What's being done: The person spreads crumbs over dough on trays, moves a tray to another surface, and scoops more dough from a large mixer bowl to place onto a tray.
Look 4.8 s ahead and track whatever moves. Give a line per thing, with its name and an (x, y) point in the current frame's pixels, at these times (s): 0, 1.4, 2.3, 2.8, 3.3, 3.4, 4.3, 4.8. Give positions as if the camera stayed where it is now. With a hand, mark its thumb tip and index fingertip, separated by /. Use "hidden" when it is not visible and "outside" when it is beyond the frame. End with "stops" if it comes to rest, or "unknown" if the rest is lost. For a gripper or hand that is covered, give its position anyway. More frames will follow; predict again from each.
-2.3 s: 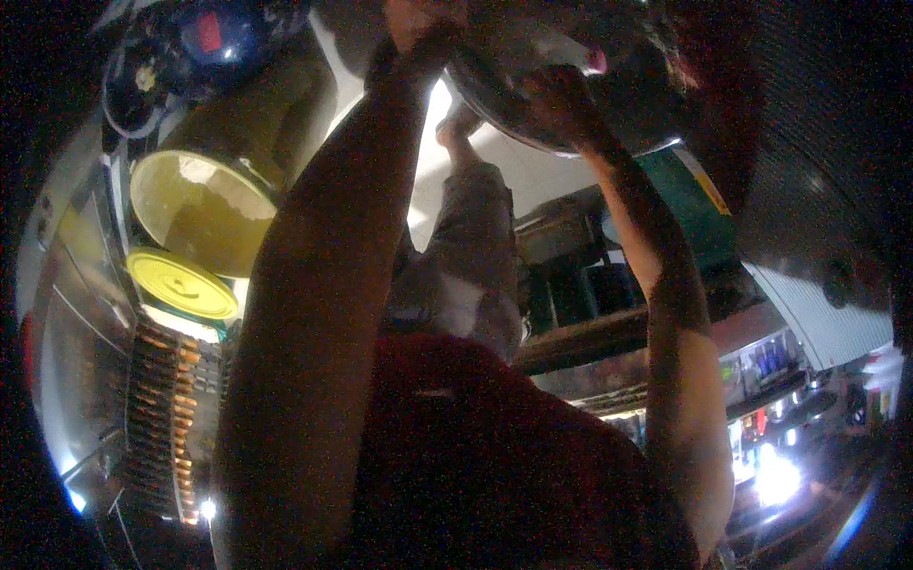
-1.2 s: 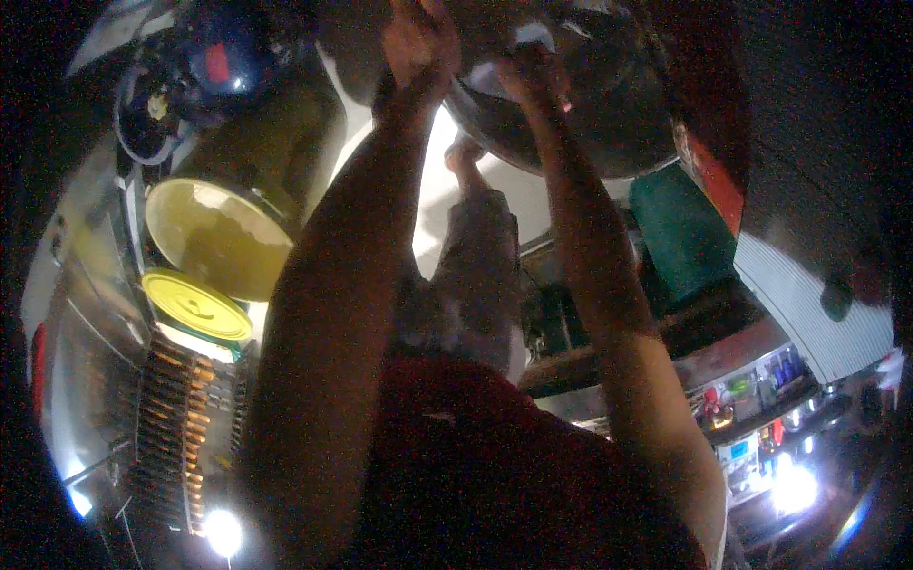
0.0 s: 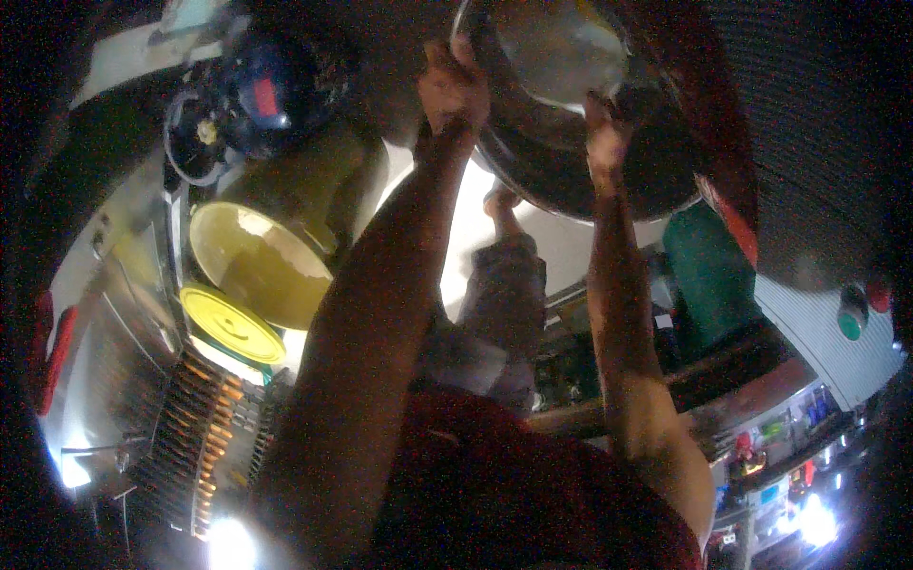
translucent plastic scoop: (559, 51) (581, 32) (559, 101) (554, 115) (561, 100) (572, 102) (517, 41) (544, 59)
left hand: (464, 40)/(446, 51) (475, 44)/(454, 55) (473, 40)/(454, 49) outside outside (473, 12)/(448, 5) (472, 48)/(436, 33) (459, 26)/(437, 23)
right hand: (586, 96)/(599, 82) (583, 67)/(586, 65) (576, 144)/(584, 136) (588, 150)/(603, 132) (568, 138)/(601, 113) (565, 132)/(600, 108) (532, 54)/(541, 41) (579, 105)/(581, 93)

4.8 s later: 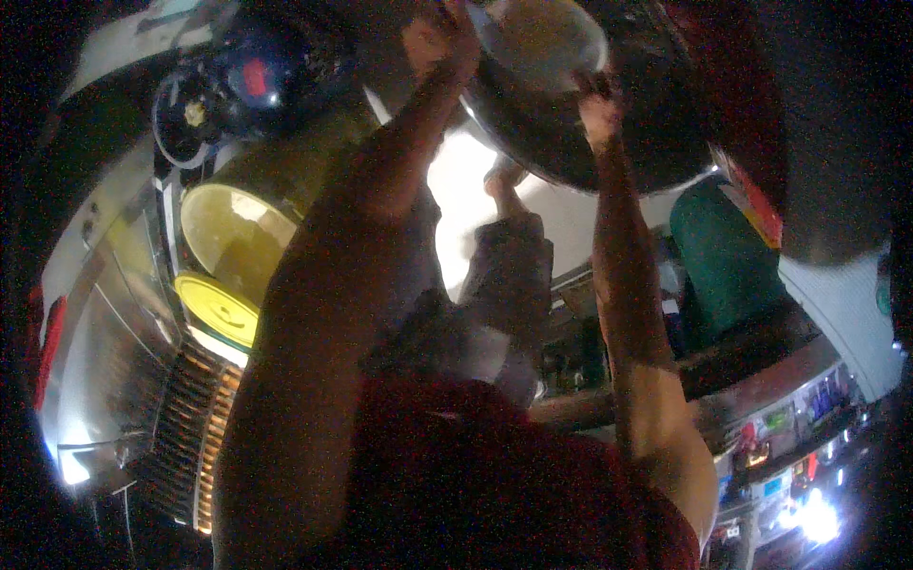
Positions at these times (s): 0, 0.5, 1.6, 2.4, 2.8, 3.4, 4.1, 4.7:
translucent plastic scoop: (542, 40) (562, 83) (552, 74) (527, 29) (543, 52) (558, 64) (542, 25) (544, 56)
right hand: (580, 86)/(582, 74) (558, 98)/(570, 76) (588, 119)/(610, 93) (533, 36)/(566, 9) (591, 88)/(615, 72) (558, 86)/(571, 71) (592, 48)/(584, 35) (578, 92)/(586, 78)

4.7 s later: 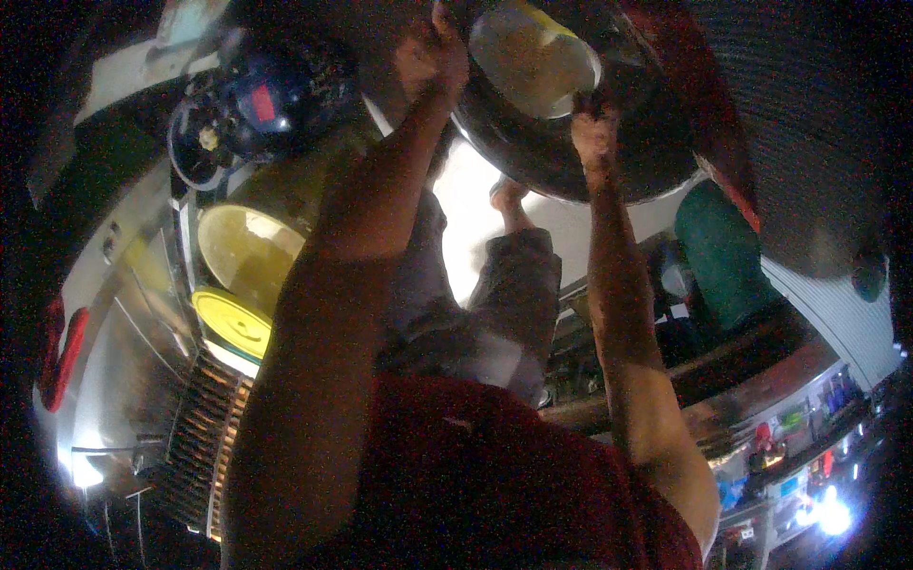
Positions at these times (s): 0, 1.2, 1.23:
translucent plastic scoop: (535, 60) (555, 66) (558, 69)
left hand: (435, 17)/(417, 14) (455, 10)/outside (450, 13)/(421, 1)
right hand: (570, 93)/(577, 78) (602, 100)/(603, 89) (605, 101)/(602, 91)

